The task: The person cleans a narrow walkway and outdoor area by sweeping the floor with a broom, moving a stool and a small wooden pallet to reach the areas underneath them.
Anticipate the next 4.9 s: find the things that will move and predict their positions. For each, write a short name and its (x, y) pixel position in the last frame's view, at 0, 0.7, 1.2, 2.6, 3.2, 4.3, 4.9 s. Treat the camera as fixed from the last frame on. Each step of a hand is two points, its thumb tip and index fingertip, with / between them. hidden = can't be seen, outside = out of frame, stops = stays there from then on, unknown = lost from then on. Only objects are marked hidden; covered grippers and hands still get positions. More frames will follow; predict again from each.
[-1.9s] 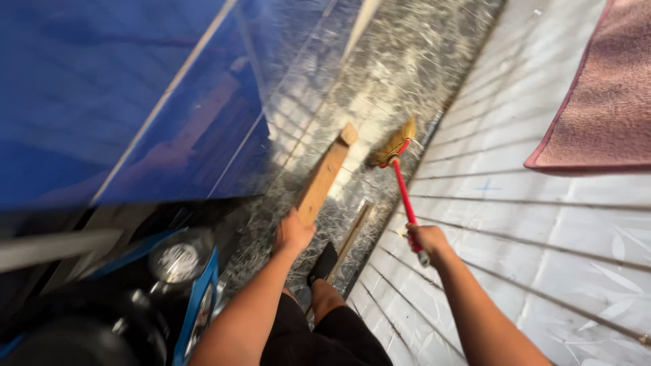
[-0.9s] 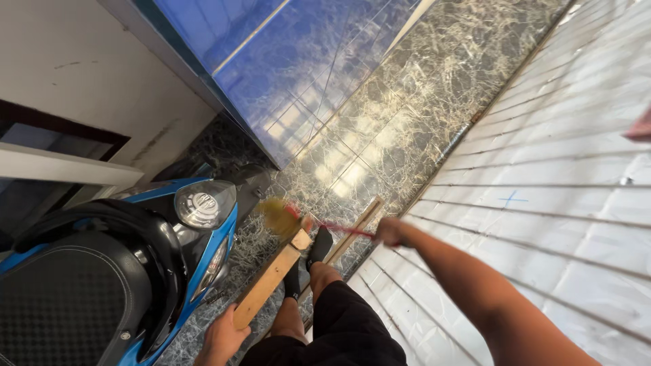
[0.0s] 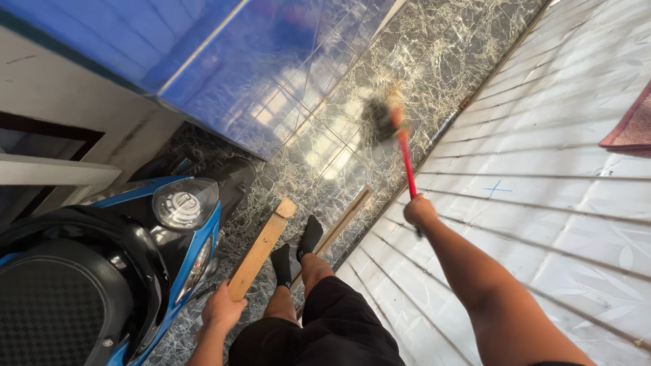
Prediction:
straw broom with red handle: (406, 155) (443, 156) (424, 171) (429, 186) (365, 247) (451, 154) (400, 167)
small wooden pallet: (261, 250) (299, 186) (320, 137) (301, 127) stops
left hand: (245, 300)/(229, 280) (287, 227)/(273, 208) (306, 169)/(295, 152) (329, 190)/(326, 174) (336, 190)/(334, 177) (420, 92)/(413, 82) (405, 227)/(436, 205)
right hand: (404, 198)/(413, 198) (438, 212)/(441, 213) (416, 234)/(416, 241) (390, 266)/(395, 270) (368, 284)/(363, 300) (434, 209)/(425, 214) (410, 217)/(412, 221)

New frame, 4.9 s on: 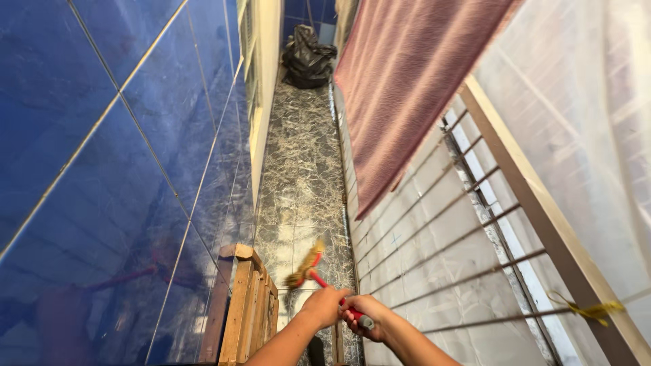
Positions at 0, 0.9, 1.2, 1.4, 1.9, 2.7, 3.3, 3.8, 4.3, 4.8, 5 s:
straw broom with red handle: (317, 280) (369, 343) (338, 249) (324, 203) (346, 273) (300, 234) (308, 238) (325, 207) (344, 187) (344, 220) (338, 185)
left hand: (347, 314)/(351, 285) (289, 271)/(285, 269) (286, 254)/(283, 254) (286, 238)/(282, 238) (284, 230)/(283, 232) (280, 213)/(280, 215) (282, 212)/(281, 214) (289, 209)/(288, 211) (297, 197)/(296, 198) (308, 159)/(306, 162) (300, 151)/(298, 155)
right hand: (348, 304)/(350, 306) (373, 339)/(372, 344) (339, 250)/(337, 252) (341, 229)/(340, 233) (355, 278)/(353, 279) (339, 232)/(343, 239) (351, 233)/(358, 238) (366, 236)/(372, 238) (364, 200)/(367, 203) (364, 221)/(360, 223) (343, 188)/(342, 185)

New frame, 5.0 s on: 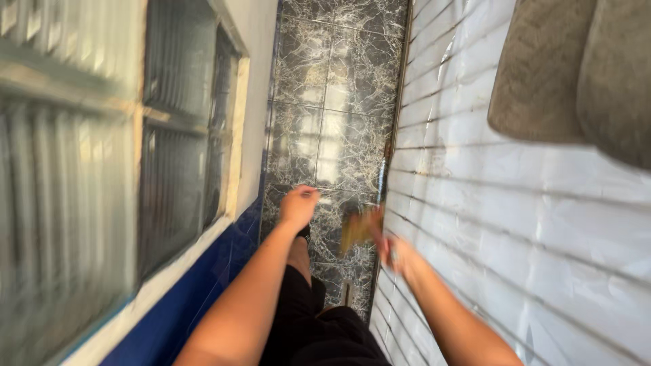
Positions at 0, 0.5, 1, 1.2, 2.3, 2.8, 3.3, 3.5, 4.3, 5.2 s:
straw broom with red handle: (376, 234) (350, 211) (355, 78) (404, 31) (351, 224) (409, 136) (396, 155) (397, 93) outside outside
left hand: (317, 194)/(314, 193) (313, 162)/(311, 164) (296, 165)/(296, 164) (303, 168)/(302, 167) (312, 166)/(312, 164) (319, 178)/(317, 176) (302, 174)/(302, 174) (298, 166)/(299, 165) (309, 47)/(309, 51) (317, 10)/(318, 17)
right hand: (383, 237)/(382, 239) (393, 269)/(391, 272) (394, 84)/(400, 87) (410, 77)/(417, 79) (416, 233)/(416, 238) (436, 212)/(443, 216) (400, 191)/(401, 195) (408, 172)/(414, 175) outside (435, 18)/(447, 21)

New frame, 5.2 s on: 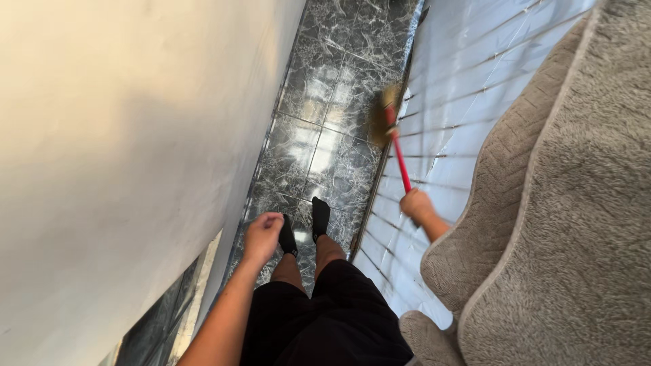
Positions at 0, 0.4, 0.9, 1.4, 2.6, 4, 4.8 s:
straw broom with red handle: (398, 153) (328, 256) (389, 184) hidden (355, 33) (378, 124) (381, 178)
left hand: (280, 219)/(281, 217) (315, 205)/(316, 203) (366, 288)/(390, 273) (450, 264)/(467, 263) (311, 94)/(312, 102) (327, 78)/(327, 86) (342, 65)/(340, 73)
right hand: (389, 200)/(399, 201) (377, 301)/(382, 301) (402, 275)/(409, 269) (380, 244)/(376, 248) (390, 56)/(389, 63) (423, 151)/(415, 153) (396, 188)/(397, 189)

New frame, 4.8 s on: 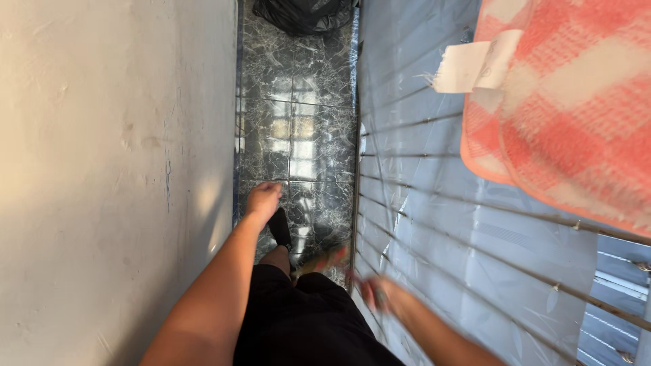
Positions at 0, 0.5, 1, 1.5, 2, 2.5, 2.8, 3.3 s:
straw broom with red handle: (346, 270) (323, 175) (276, 27) (286, 89) (364, 63) (367, 67) (319, 162) (349, 133)
left hand: (279, 187)/(280, 191) (259, 181)/(262, 183) (256, 174)/(260, 175) (257, 166)/(260, 167) (267, 157)/(268, 160) (261, 160)/(262, 162) (271, 154)/(270, 158) (278, 179)/(276, 183)
right hand: (362, 276)/(362, 282) (370, 221)/(377, 219) (317, 51)/(323, 58) (336, 109)/(346, 119) (378, 122)/(384, 136) (383, 127)/(389, 132) (357, 202)/(364, 210) (358, 179)/(357, 190)

